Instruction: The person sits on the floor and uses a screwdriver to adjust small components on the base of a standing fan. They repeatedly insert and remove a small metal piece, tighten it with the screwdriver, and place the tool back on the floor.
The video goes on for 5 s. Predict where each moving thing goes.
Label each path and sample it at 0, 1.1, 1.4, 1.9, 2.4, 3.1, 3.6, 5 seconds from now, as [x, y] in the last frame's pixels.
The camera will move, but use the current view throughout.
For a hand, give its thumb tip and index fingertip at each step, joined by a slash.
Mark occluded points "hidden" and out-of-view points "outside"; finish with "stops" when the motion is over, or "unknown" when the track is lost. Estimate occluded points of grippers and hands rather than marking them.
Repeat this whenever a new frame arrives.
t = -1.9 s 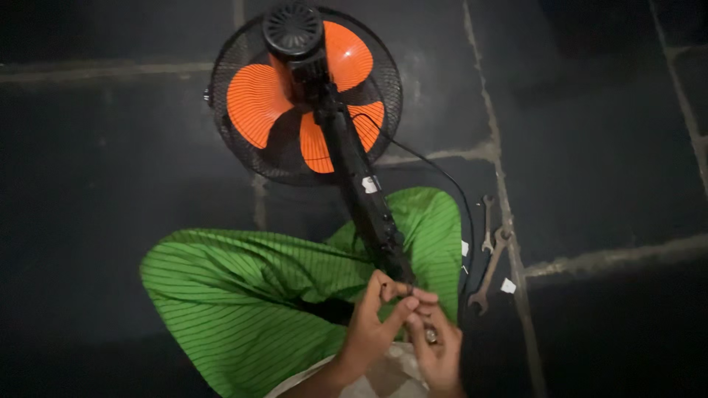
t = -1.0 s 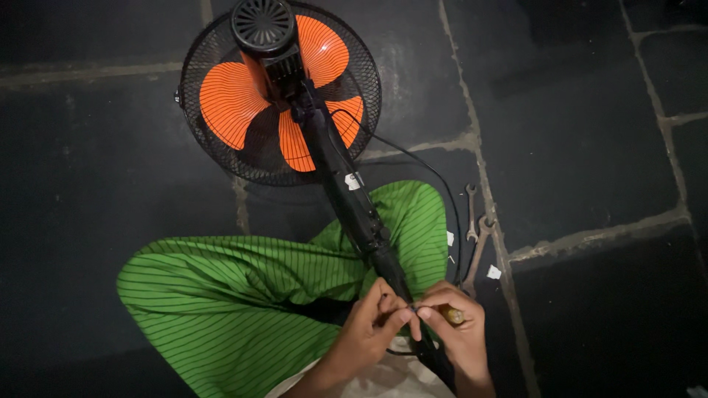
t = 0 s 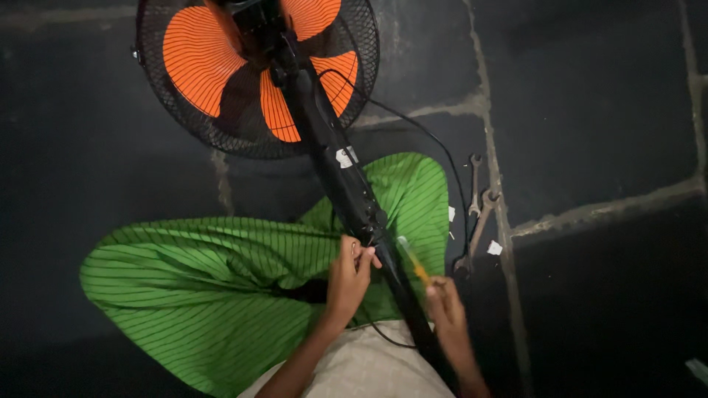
yellow-handled screwdriver: [418, 268] [396, 290] [395, 286] [411, 278] [401, 276] [405, 266] [407, 264] hidden
small metal plug pin: hidden [385, 257] [385, 257] [386, 257] [387, 256] hidden hidden [398, 287]
left hand: [371, 248]/[362, 251] [382, 254]/[372, 258] [381, 255]/[371, 254] [384, 255]/[372, 254] [383, 255]/[372, 258] [384, 257]/[372, 256] [385, 256]/[373, 254] [394, 282]/[377, 265]
right hand: [430, 288]/[426, 282] [407, 311]/[404, 289] [402, 307]/[402, 284] [417, 291]/[425, 272] [404, 292]/[402, 267] [407, 284]/[409, 261] [410, 282]/[412, 261] [404, 301]/[406, 285]

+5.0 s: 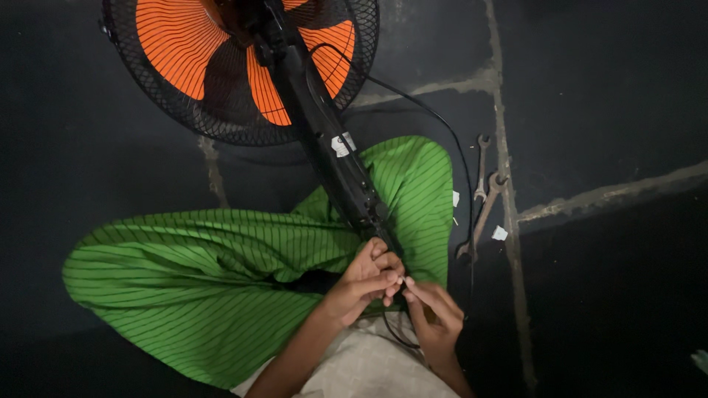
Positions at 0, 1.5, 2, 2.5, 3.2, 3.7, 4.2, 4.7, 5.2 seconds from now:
yellow-handled screwdriver: hidden [441, 292] [440, 300] [441, 302] [419, 297] [422, 311] [426, 309] [432, 302] [437, 301]
black power cord: [394, 334] [402, 331] [401, 332] [401, 343] [396, 330] [403, 335] [412, 327] [421, 336] [420, 331]
small metal plug pin: [400, 281] [410, 298] [409, 296] hidden hidden [381, 273] [390, 289] [392, 290] [373, 268]
left hand: [396, 276]/[379, 257] [409, 301]/[384, 292] [406, 300]/[381, 285] [402, 298]/[372, 281] [403, 286]/[383, 276] [374, 279]/[389, 282] [381, 284]/[390, 276] [383, 287]/[391, 277] [366, 269]/[373, 271]
right hand: [407, 294]/[409, 278] [431, 297]/[420, 297] [423, 297]/[424, 296] [417, 304]/[420, 290] [403, 289]/[402, 281] [396, 299]/[390, 290] [405, 302]/[407, 298] [413, 299]/[411, 297] [416, 296]/[419, 289]

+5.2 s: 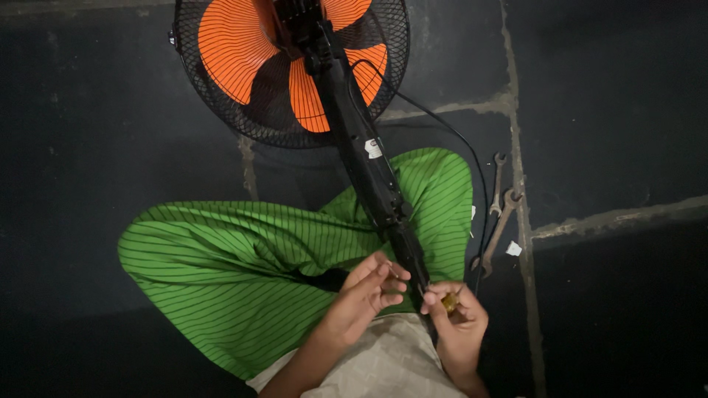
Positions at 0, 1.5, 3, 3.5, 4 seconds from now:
yellow-handled screwdriver: [449, 302] [447, 317] hidden [445, 318] [453, 328]
black power cord: [431, 329] [425, 320] [443, 320] [448, 325] [450, 333]
small metal plug pin: [389, 265] [414, 287] [409, 306] [411, 306] [420, 309]
left hand: [384, 266]/[389, 269] [403, 286]/[409, 277] [401, 300]/[395, 275] [401, 305]/[396, 278] [403, 306]/[393, 279]
right hand: [429, 297]/[432, 289] [425, 300]/[426, 296] [423, 312]/[425, 305] [422, 310]/[430, 305] [423, 312]/[435, 310]

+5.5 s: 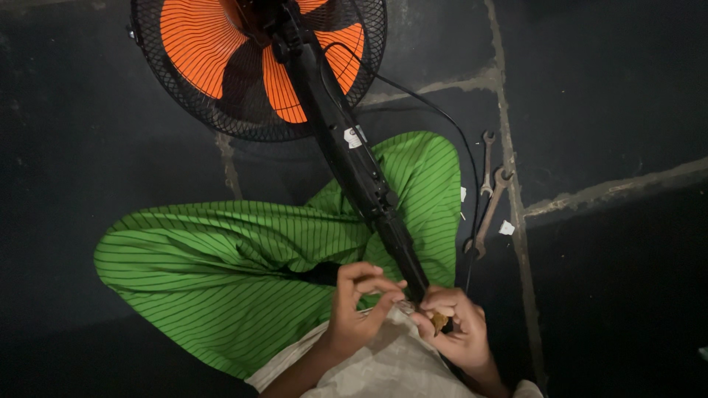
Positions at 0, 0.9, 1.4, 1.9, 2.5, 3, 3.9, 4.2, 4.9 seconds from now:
yellow-handled screwdriver: [439, 321] [443, 314] [444, 310] [442, 307] [439, 319] [446, 332] [519, 263] [532, 251] hidden
black power cord: [445, 328] [436, 336] [434, 330] [435, 330] [438, 339] [439, 348] [419, 306] [419, 324] [413, 319]
small metal plug pin: [405, 305] [404, 302] [407, 304] [406, 305] [408, 305] [408, 310] [389, 290] [371, 287] [363, 279]
left hand: [396, 295]/[376, 270] [394, 291]/[376, 265] [402, 302]/[394, 301] [399, 306]/[392, 303] [399, 305]/[402, 305] [408, 321]/[396, 293] [387, 283]/[392, 283] [368, 279]/[376, 282] [360, 277]/[371, 276]
right hand: [412, 316]/[426, 302] [423, 314]/[420, 303] [427, 314]/[426, 305] [424, 314]/[424, 299] [416, 312]/[424, 305] [413, 316]/[426, 307] [422, 312]/[418, 293] [526, 252]/[530, 254] [504, 246]/[508, 247]

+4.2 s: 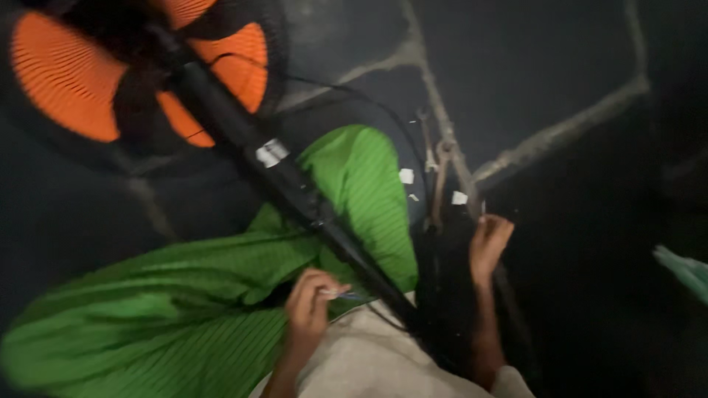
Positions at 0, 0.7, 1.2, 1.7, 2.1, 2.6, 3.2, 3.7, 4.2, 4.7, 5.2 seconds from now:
yellow-handled screwdriver: [483, 213] hidden hidden [463, 221] [460, 228] [454, 238] stops
black power cord: [383, 317] [378, 314] [380, 316] [384, 320] [382, 320] [375, 315] [381, 325] [390, 332] stops
small metal plug pin: [329, 292] [318, 286] [313, 288] [320, 289] [325, 291] [341, 299] [342, 302] [337, 301] [349, 303] stops
left hand: [324, 285]/[333, 286] [315, 284]/[326, 282] [310, 281]/[320, 282] [319, 279]/[327, 284] [322, 285]/[329, 288] [335, 295]/[340, 293] [337, 301]/[342, 299] [331, 305]/[337, 297] [338, 307]/[348, 300] [345, 310]/[348, 303] [346, 311]/[350, 303]
right hand: [480, 214]/[485, 214] [459, 212]/[464, 212] [455, 206]/[455, 206] [455, 227]/[459, 225] [466, 215]/[468, 215] [446, 247]/[443, 243] [370, 304]/[369, 298] [366, 305]/[367, 300] [379, 300]/[377, 296] [374, 305]/[369, 304] [371, 302]/[363, 302]

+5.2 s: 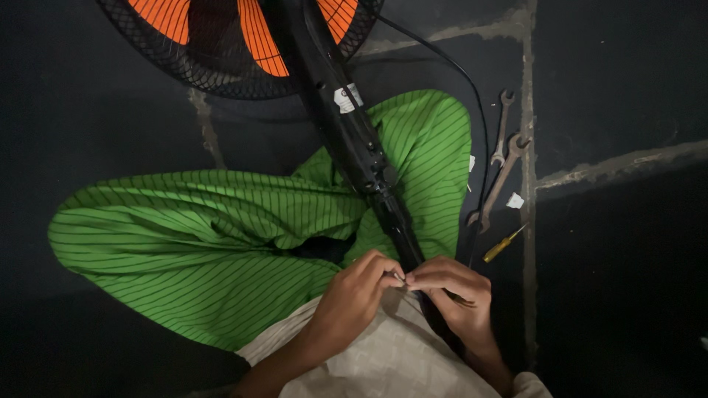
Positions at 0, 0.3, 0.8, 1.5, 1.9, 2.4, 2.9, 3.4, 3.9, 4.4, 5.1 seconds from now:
black power cord: [429, 315] [433, 319] [435, 322] [439, 323] [438, 322] [438, 324] [439, 325] [437, 325] [437, 323] [439, 311] [421, 303]
small metal plug pin: [398, 277] [400, 277] [407, 281] [405, 282] [405, 280] [407, 276] [409, 279] [410, 278] [406, 276] [409, 274] [367, 256]
left hand: [389, 281]/[395, 275] [390, 280]/[394, 274] [401, 284]/[404, 278] [399, 282]/[402, 279] [398, 284]/[403, 277] [401, 279]/[402, 272] [405, 282]/[407, 275] [404, 281]/[407, 273] [403, 279]/[405, 272] [404, 275]/[409, 274] [366, 256]/[371, 257]
right hand: [417, 281]/[412, 278] [408, 288]/[414, 278] [413, 284]/[420, 283] [420, 291]/[419, 286] [426, 287]/[419, 282] [423, 280]/[423, 275] [416, 284]/[424, 286] [419, 282]/[425, 277] [425, 286]/[419, 281] [440, 275]/[435, 268] [470, 202]/[478, 195]

